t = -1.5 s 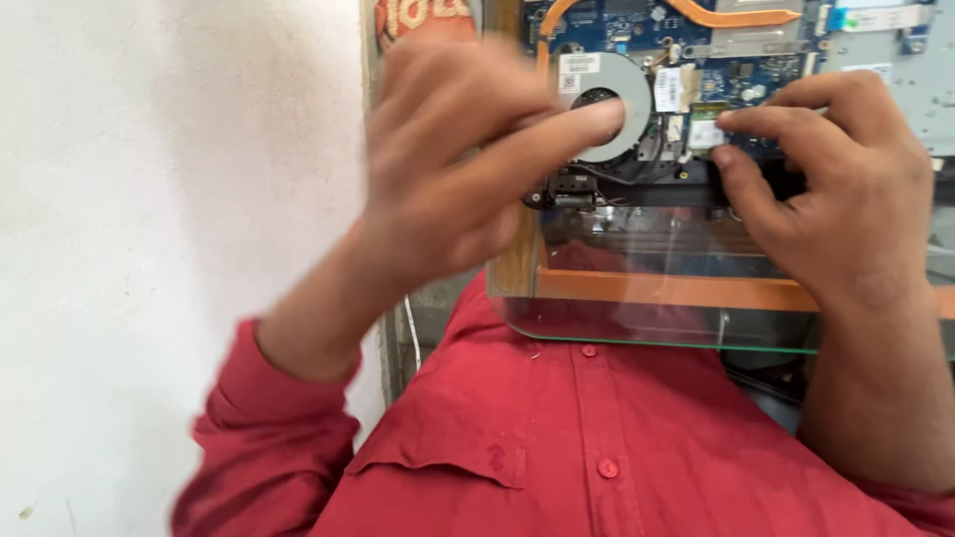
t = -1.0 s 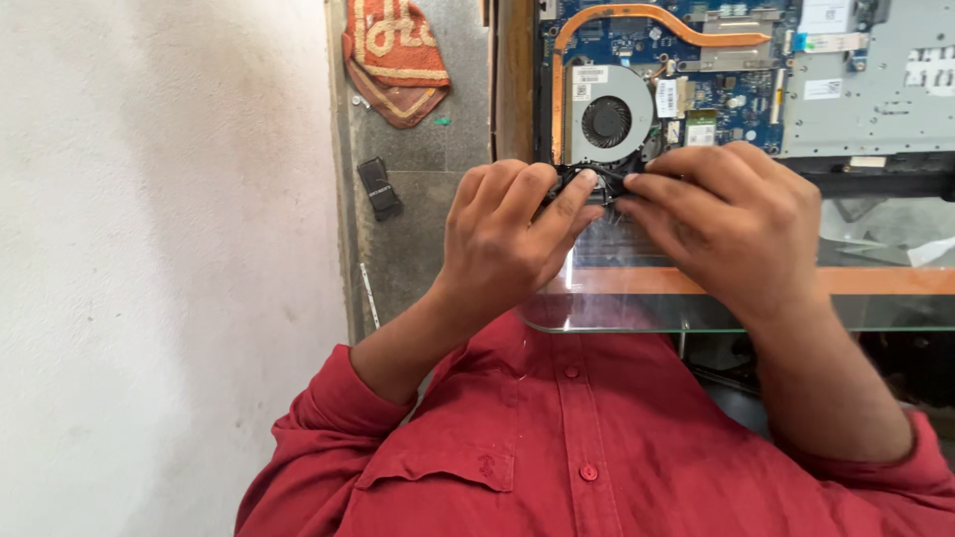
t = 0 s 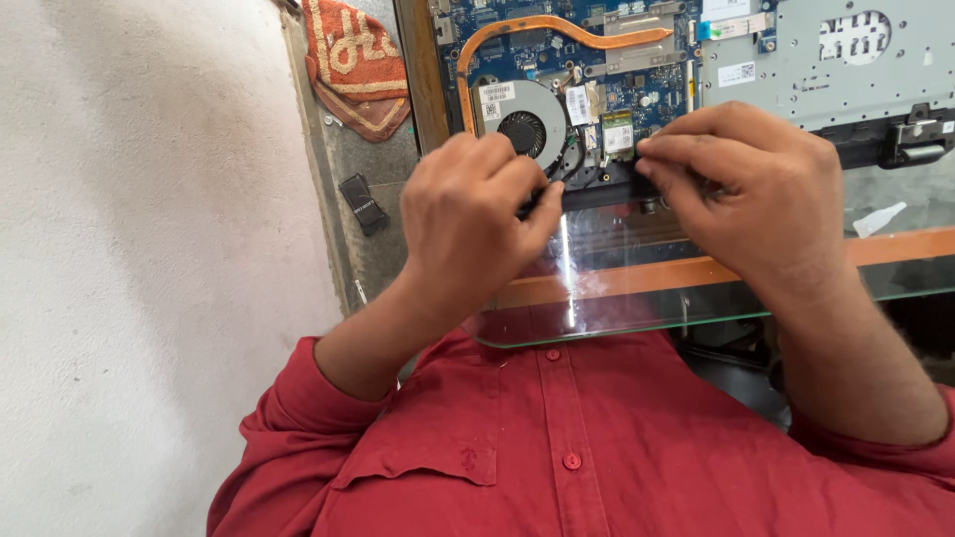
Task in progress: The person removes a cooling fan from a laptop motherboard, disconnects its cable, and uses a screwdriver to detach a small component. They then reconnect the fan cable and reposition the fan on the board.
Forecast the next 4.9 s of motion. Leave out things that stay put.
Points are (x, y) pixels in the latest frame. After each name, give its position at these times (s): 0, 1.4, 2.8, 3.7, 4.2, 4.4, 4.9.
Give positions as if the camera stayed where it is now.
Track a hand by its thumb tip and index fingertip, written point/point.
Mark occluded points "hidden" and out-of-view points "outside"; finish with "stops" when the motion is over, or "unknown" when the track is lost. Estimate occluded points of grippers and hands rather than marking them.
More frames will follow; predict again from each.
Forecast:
black laptop cable: (561, 175) (558, 156) (547, 164) (547, 166) (549, 166) (548, 169) (531, 180)
left hand: (558, 185)/(530, 194) (551, 182)/(527, 208) (542, 201)/(534, 199) (530, 195)/(527, 189) (540, 190)/(521, 180) (538, 196)/(522, 195) (504, 209)/(486, 194)
right hand: (643, 159)/(647, 145) (576, 173)/(589, 160) (578, 177)/(589, 161) (581, 171)/(588, 153) (576, 172)/(583, 153) (598, 176)/(598, 154) (581, 181)/(585, 158)

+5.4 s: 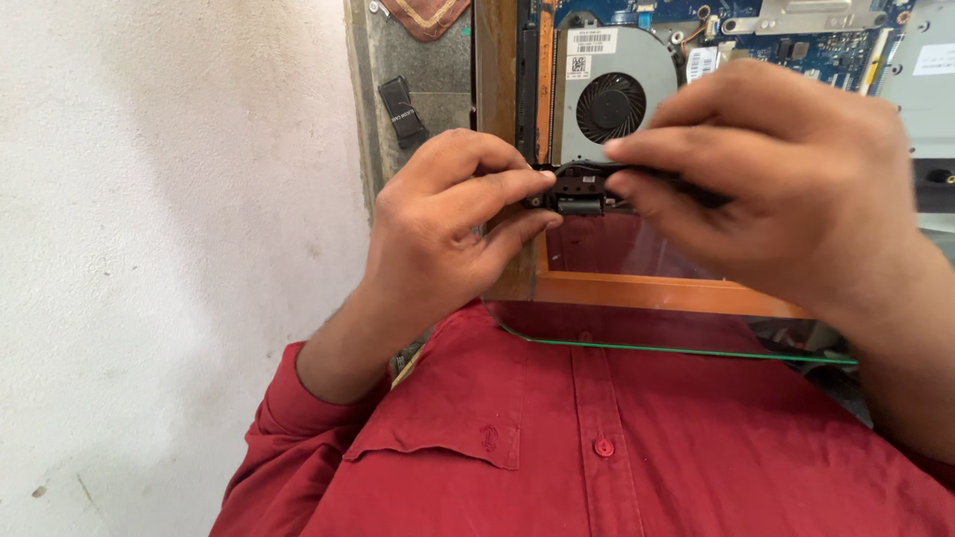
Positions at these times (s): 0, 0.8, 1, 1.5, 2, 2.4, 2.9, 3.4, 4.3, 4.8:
black laptop cable: (583, 167) (575, 163) (578, 165) (571, 169) (581, 174) (576, 177) (579, 181) (599, 185) (602, 187) (613, 198)
left hand: (549, 218)/(546, 176) (555, 180)/(552, 162) (557, 187)/(558, 171) (556, 180)/(544, 172) (562, 180)/(548, 175) (561, 188)/(549, 176) (557, 202)/(541, 199) (552, 192)/(544, 192) (559, 195)/(543, 202) (557, 221)/(576, 188)
right hand: (627, 176)/(624, 150) (606, 174)/(612, 166) (607, 177)/(612, 169) (602, 184)/(591, 170) (612, 189)/(613, 180) (599, 195)/(599, 185) (621, 185)/(599, 162) (654, 196)/(629, 184) (640, 202)/(661, 201) (642, 206)/(636, 199)

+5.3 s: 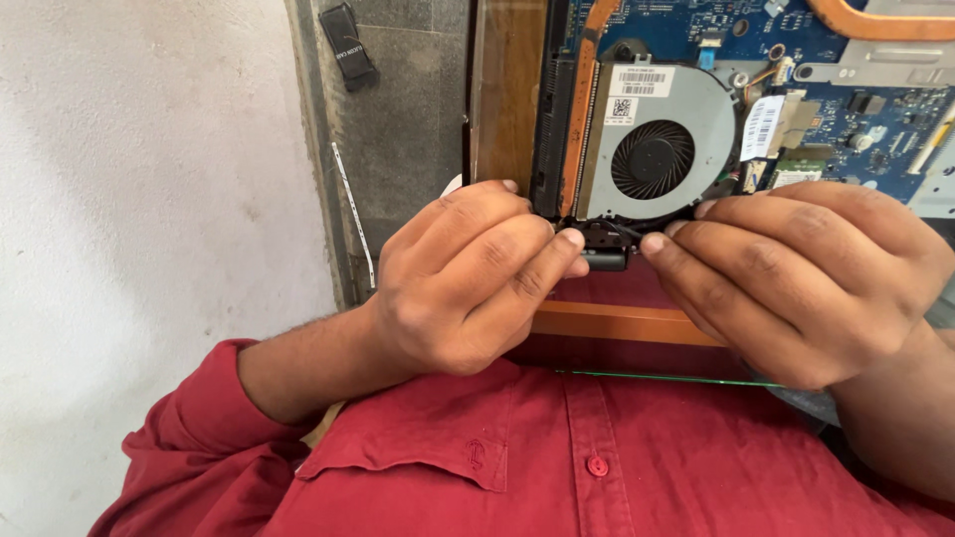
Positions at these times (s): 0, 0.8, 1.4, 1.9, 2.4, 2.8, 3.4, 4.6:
left hand: (597, 247)/(581, 230) (594, 256)/(584, 220) (593, 251)/(586, 219) (587, 252)/(580, 220) (583, 253)/(580, 221) (580, 253)/(579, 219) (581, 262)/(632, 222) (552, 250)/(594, 236)
right hand: (663, 241)/(652, 229) (650, 254)/(642, 247) (669, 300)/(662, 323) (652, 313)/(665, 315) (656, 300)/(676, 309) (635, 261)/(679, 302) (647, 297)/(690, 317) unknown

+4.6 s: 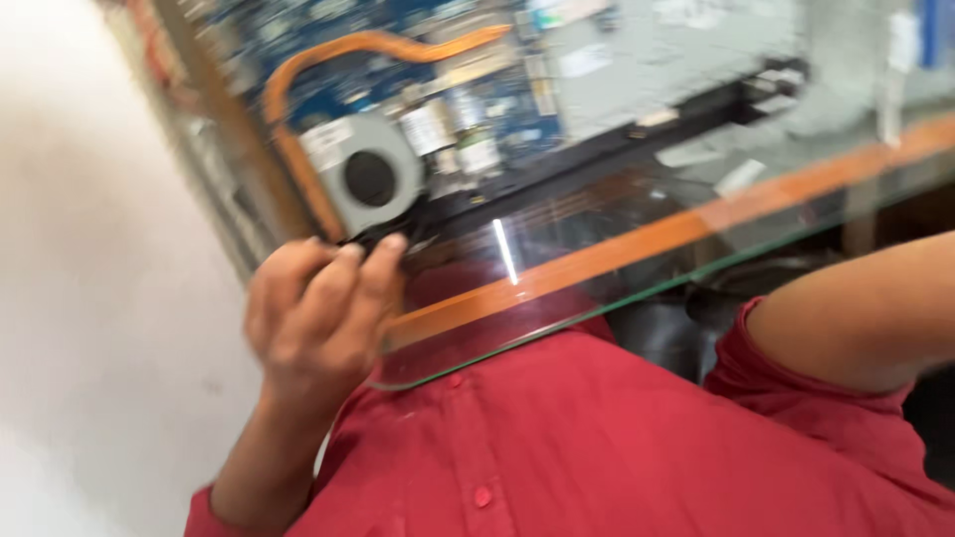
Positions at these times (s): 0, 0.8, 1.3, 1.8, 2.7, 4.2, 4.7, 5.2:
blue precision screwdriver: (904, 36) outside (771, 24) (358, 66) (358, 188) hidden (362, 239) (355, 248)
black laptop cable: (400, 227) (376, 222) (400, 215) (397, 220) (397, 224) (373, 217) (383, 224) (390, 229)
left hand: (376, 268)/(390, 241) (354, 278)/(376, 235) (389, 260)/(396, 225) (393, 253)/(398, 221) (392, 263)/(399, 228) (392, 260)/(392, 227) (392, 268)/(394, 231) (395, 268)/(397, 228)

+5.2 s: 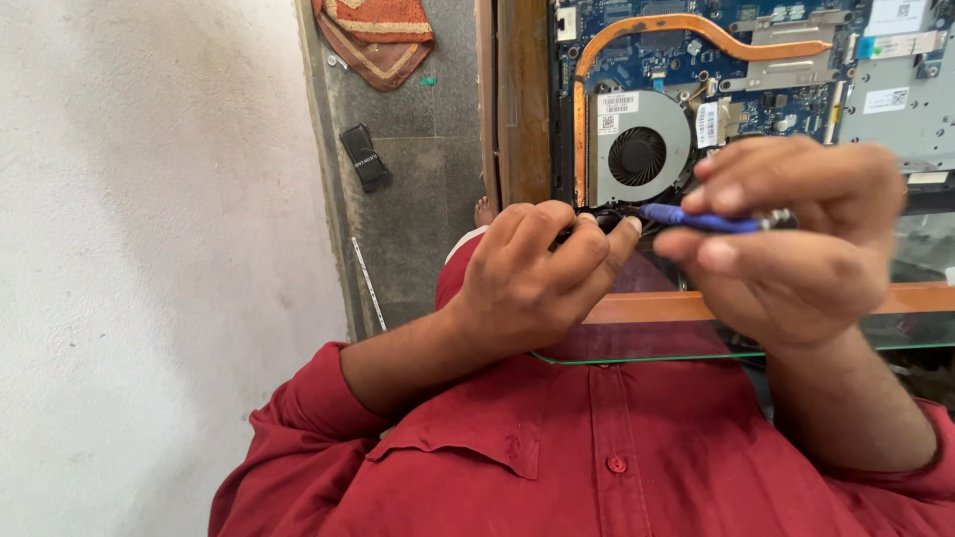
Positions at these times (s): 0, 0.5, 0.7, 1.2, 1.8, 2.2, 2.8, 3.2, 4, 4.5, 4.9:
blue precision screwdriver: (713, 222) (807, 146) (763, 56) (746, 51) (654, 65) (682, 36) (717, 36) (686, 62) outside (803, 13) (784, 27)
right hand: (682, 223)/(726, 213) (813, 153)/(918, 101) (781, 74)/(848, 28) (728, 62)/(808, 16) (645, 60)/outside (684, 41)/outside (669, 70)/(748, 2) (667, 73)/outside (743, 54)/outside (653, 205)/(616, 74) (648, 193)/(615, 72)

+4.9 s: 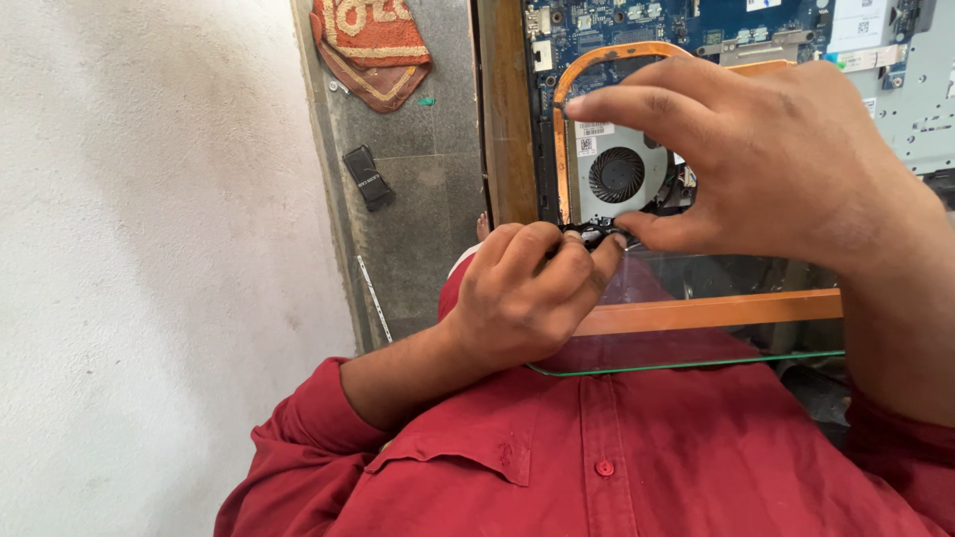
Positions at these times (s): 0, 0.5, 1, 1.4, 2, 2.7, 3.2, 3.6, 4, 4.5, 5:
grey laptop cooling fan: (618, 166) (641, 112) (643, 85) stops
blue precision screwdriver: (742, 54) (728, 66) hidden hidden hidden hidden (666, 229) (667, 245) (681, 249) (701, 254) (686, 253)
black laptop cable: (603, 231) (607, 231) (612, 231) (617, 226) (600, 225) (609, 214) (609, 211) (607, 212) (620, 211) stops
left hand: (594, 262)/(616, 234) (597, 263)/(615, 236) (582, 255)/(614, 233) (582, 257)/(586, 263) (581, 250)/(590, 237) (583, 237)/(583, 222) (584, 242)/(588, 218) (582, 246)/(589, 213) (586, 238)/(586, 215) (589, 230)/(587, 216) (583, 230)/(592, 202)
right hand: (630, 207)/(591, 95) (638, 159)/(676, 24) (662, 176)/(715, 77) (647, 270)/(669, 209) (620, 235)/(639, 215) (623, 216)/(631, 184) (635, 219)/(627, 201) (665, 239)/(631, 213) (704, 212)/(704, 193) (648, 227)/(646, 206) (642, 217)/(643, 206)

